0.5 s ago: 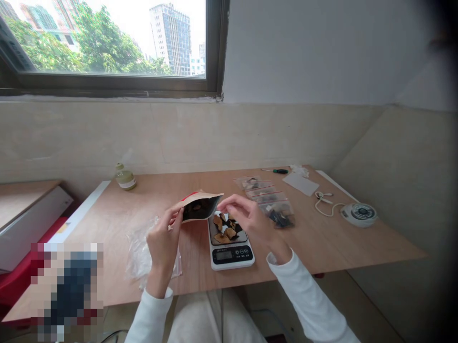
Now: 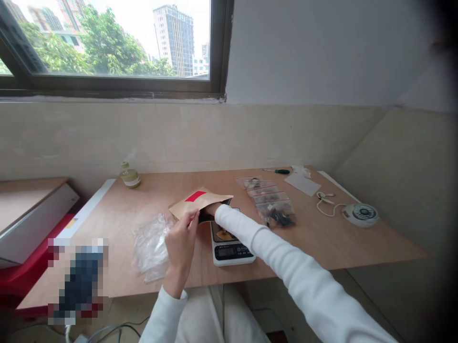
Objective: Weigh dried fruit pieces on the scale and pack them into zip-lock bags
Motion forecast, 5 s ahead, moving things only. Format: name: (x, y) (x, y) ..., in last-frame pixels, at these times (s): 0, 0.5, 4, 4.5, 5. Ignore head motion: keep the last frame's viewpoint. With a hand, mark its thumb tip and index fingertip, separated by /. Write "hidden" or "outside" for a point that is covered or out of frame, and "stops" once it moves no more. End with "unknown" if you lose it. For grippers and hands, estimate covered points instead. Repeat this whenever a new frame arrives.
brown paper pouch with red label: (198, 202) (196, 200) (196, 201) (196, 195) (185, 183)
dried fruit piece: hidden hidden hidden (245, 205) (244, 229)
left hand: (197, 216)/(197, 214) (191, 213)/(191, 211) (193, 214)/(193, 211) (183, 194)/(180, 194) (164, 177)/(156, 174)

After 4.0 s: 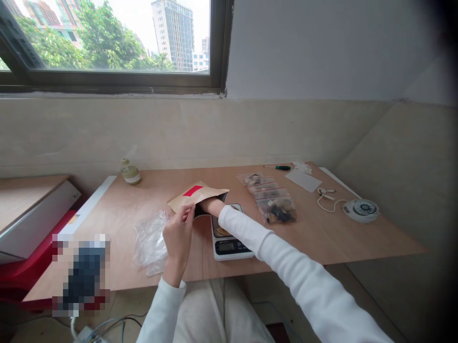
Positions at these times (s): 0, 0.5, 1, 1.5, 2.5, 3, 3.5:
brown paper pouch with red label: (197, 197) (196, 191) (186, 180) stops
empty clear zip-lock bag: hidden hidden hidden hidden (173, 236) (178, 231) (187, 225)
dried fruit piece: hidden (246, 201) (245, 224) hidden hidden hidden hidden
left hand: (194, 209)/(193, 207) (183, 190)/(180, 190) (164, 173)/(157, 170) (171, 218)/(170, 216) (174, 235)/(167, 232) (187, 237)/(186, 241) (200, 240)/(198, 242)

